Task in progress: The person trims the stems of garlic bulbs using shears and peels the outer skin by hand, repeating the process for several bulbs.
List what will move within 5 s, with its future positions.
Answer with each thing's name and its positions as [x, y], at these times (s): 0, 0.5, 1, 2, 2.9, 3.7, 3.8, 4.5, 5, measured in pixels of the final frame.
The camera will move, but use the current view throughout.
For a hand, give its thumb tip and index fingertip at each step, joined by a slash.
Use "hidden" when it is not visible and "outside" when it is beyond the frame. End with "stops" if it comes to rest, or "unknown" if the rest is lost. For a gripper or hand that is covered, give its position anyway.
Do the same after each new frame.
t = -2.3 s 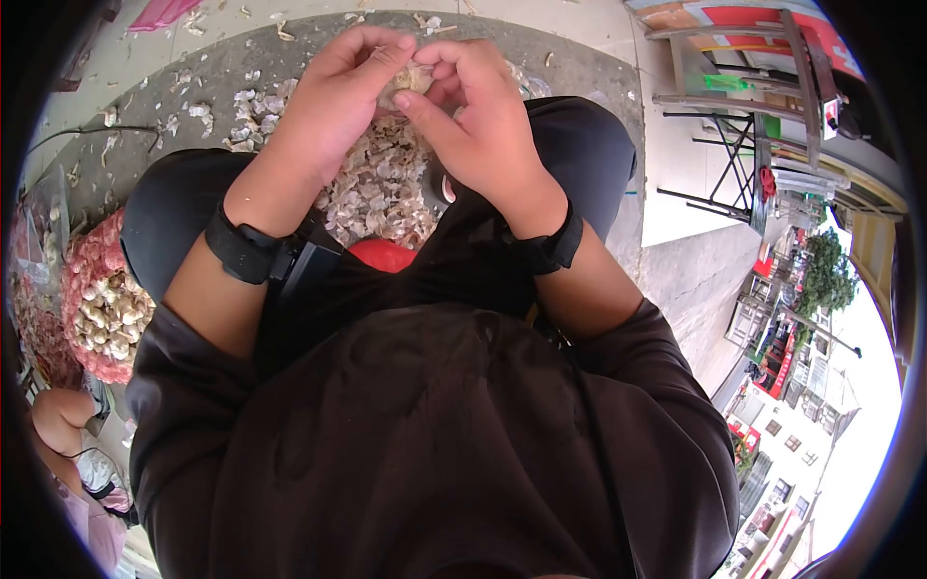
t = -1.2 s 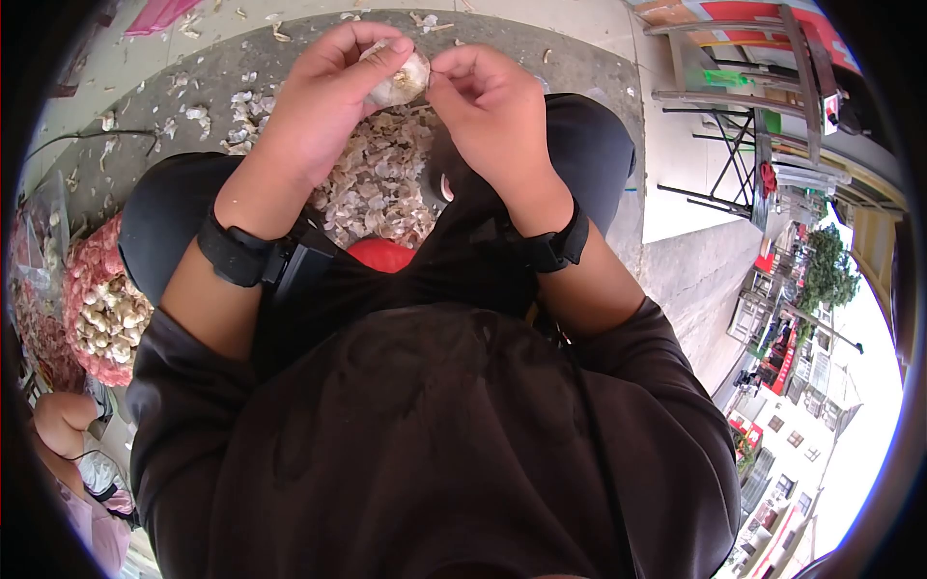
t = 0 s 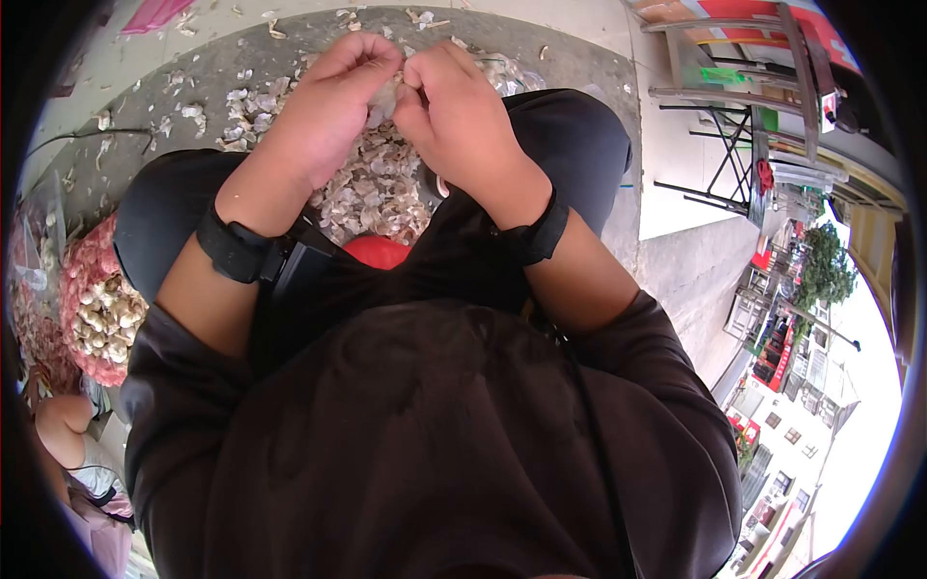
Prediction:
white garlic bulb: [388, 90] [384, 65] [380, 46] [416, 67] [407, 78] [449, 78] [450, 78] [442, 68] [439, 78]
left hand: [391, 59]/[399, 60] [371, 35]/[387, 26] [342, 14]/[373, 0] [405, 49]/[434, 33] [387, 49]/[408, 44] [422, 69]/[427, 63] [424, 78]/[430, 61] [421, 75]/[423, 88] [415, 87]/[418, 94]
right hand: [405, 95]/[418, 86] [407, 68]/[416, 70] [399, 92]/[400, 80] [414, 67]/[412, 77] [380, 108]/[406, 60] [499, 36]/[438, 35] [503, 34]/[437, 39] [451, 46]/[449, 37] [473, 44]/[433, 45]

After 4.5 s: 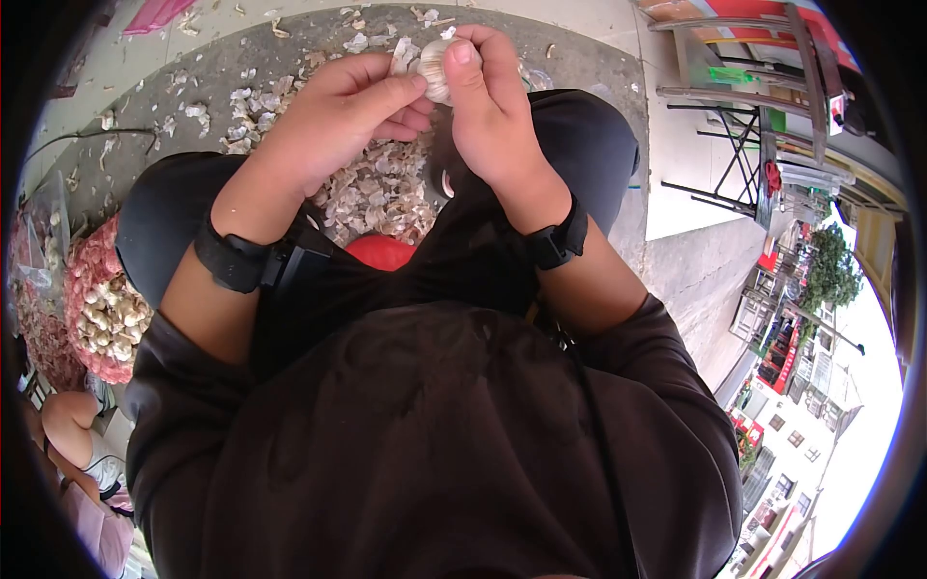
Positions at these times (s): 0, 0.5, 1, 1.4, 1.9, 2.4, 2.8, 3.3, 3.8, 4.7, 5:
white garlic bulb: [442, 71] [439, 82] [436, 66] [439, 76] [434, 73] [434, 72] [440, 70] [434, 71] [442, 76] [440, 87] [437, 93]
left hand: [420, 79]/[423, 92] [414, 91]/[418, 97] [437, 93]/[423, 70] [439, 112]/[405, 112] [413, 102]/[412, 98] [410, 103]/[411, 95] [410, 93]/[411, 84] [403, 83]/[407, 79] [407, 81]/[417, 86] [416, 46]/[433, 54] [399, 49]/[423, 53]
right hand: [450, 49]/[449, 39] [473, 47]/[433, 47] [471, 38]/[443, 42] [445, 50]/[449, 45] [432, 68]/[449, 47] [423, 72]/[454, 45] [441, 62]/[462, 38] [449, 49]/[431, 43] [473, 39]/[414, 52] [458, 52]/[419, 41] [407, 101]/[432, 39]

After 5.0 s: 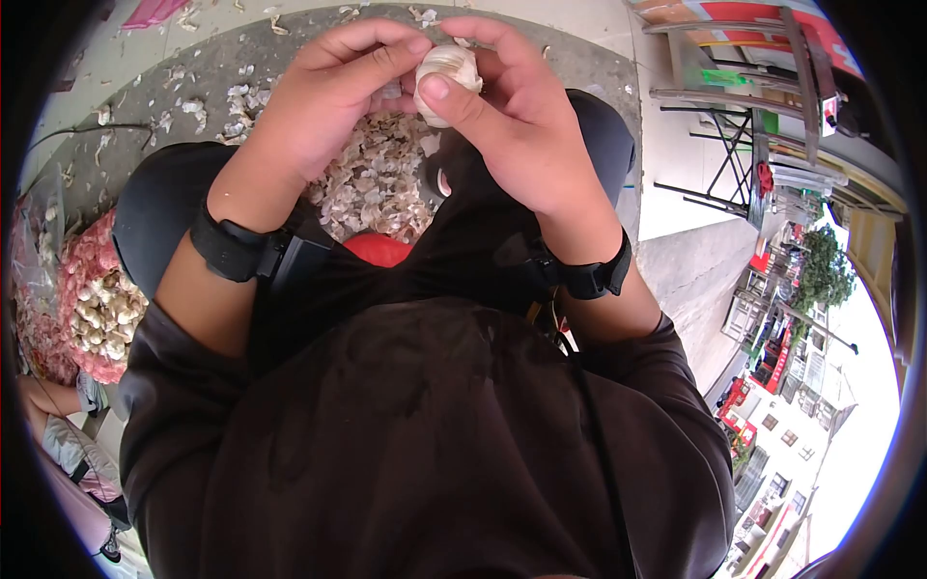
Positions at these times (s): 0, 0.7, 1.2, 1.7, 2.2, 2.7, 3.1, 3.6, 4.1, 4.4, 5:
white garlic bulb: [448, 84] [452, 112] [645, 125] [641, 211] hidden hidden hidden hidden hidden hidden hidden
red and yellow handled shears: [547, 313] [547, 313] [547, 313] [547, 313] [547, 313] [596, 280] [562, 302] [568, 293] [587, 189] [594, 30] outside
left hand: [412, 41]/[434, 46] [415, 85]/[432, 72] [384, 49]/[396, 45] [411, 75]/[414, 70] [418, 65]/[421, 61] [79, 146]/[67, 131] [167, 306]/[164, 301] [205, 281]/[194, 280] [204, 276]/[195, 278] [203, 279]/[198, 281] [61, 307]/[68, 292]
right hand: [421, 89]/[443, 32] [441, 147]/[448, 65] [620, 112]/[635, 103] [651, 193]/[646, 196] [629, 199]/[621, 197] [554, 287]/[565, 272] [556, 313]/[569, 304] [564, 312]/[587, 274] [607, 210]/[616, 144] [666, 84]/[596, 13] outside

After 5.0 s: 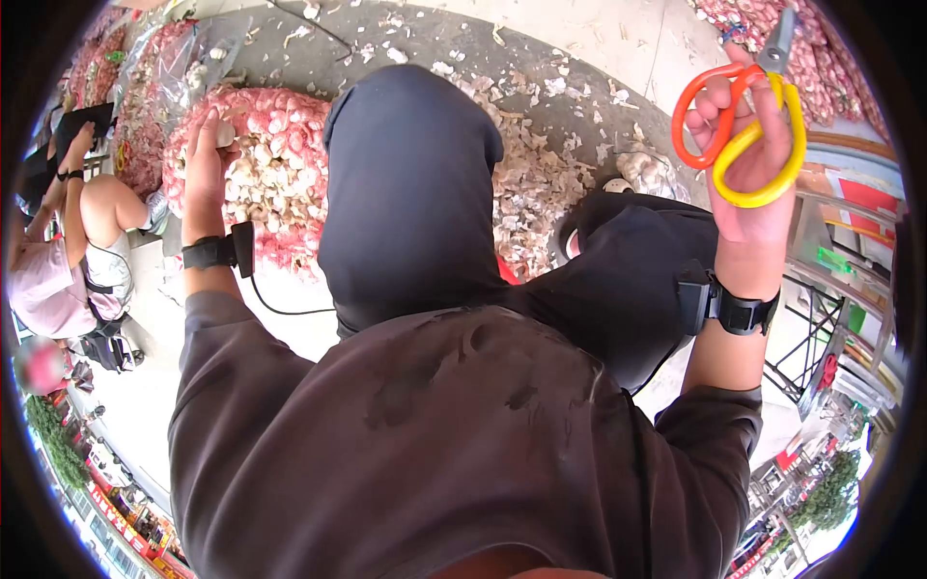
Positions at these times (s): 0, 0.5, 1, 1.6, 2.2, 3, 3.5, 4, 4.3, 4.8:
red and yellow handled shears: [762, 80] [701, 104] [616, 122] [601, 110] [654, 111] [630, 341] [615, 333] stops
white garlic bulb: [223, 135] [616, 37] [588, 32] [607, 45] [608, 35] [595, 44] [617, 110] [658, 165] [639, 137] [638, 132]
left hand: [211, 118]/[222, 113] [640, 72]/[640, 2] [602, 60]/[602, 27] [620, 72]/[609, 28] [613, 52]/[616, 16] [610, 75]/[605, 23] [617, 128]/[629, 99] [663, 155]/[671, 154] [636, 100]/[648, 124] [637, 89]/[647, 108]
right hand: [768, 91]/[719, 52] [682, 132]/[711, 91] [622, 160]/[655, 111] [608, 126]/[628, 109] [653, 122]/[683, 106] [630, 384]/[660, 359] [667, 344]/[683, 344] [659, 169]/[667, 183] [637, 128]/[626, 145] [644, 114]/[629, 138]

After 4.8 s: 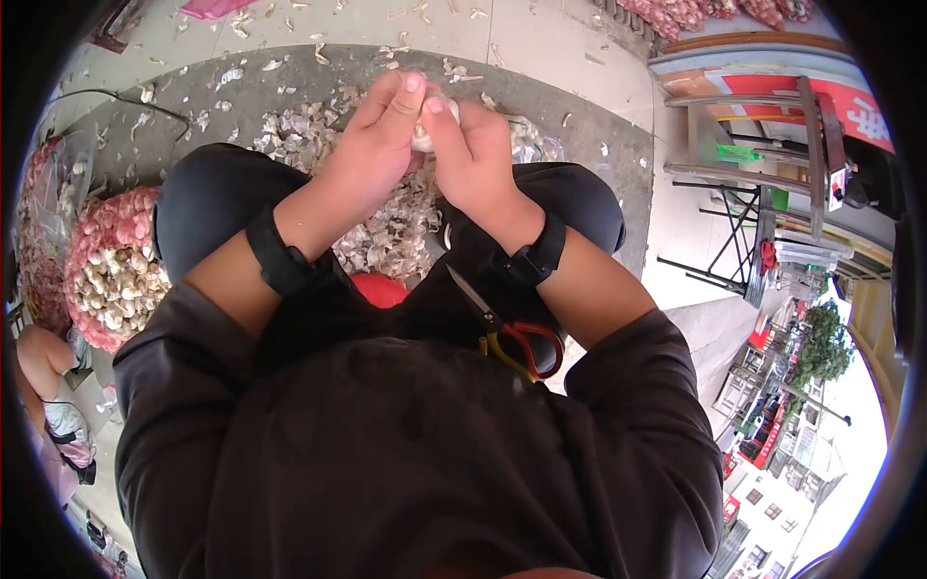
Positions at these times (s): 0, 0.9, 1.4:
white garlic bulb: [432, 123] [404, 98] [413, 114]
left hand: [413, 77]/[438, 90] [391, 56]/[416, 70] [392, 59]/[429, 92]
right hand: [427, 102]/[427, 133] [441, 107]/[431, 98] [452, 101]/[444, 100]

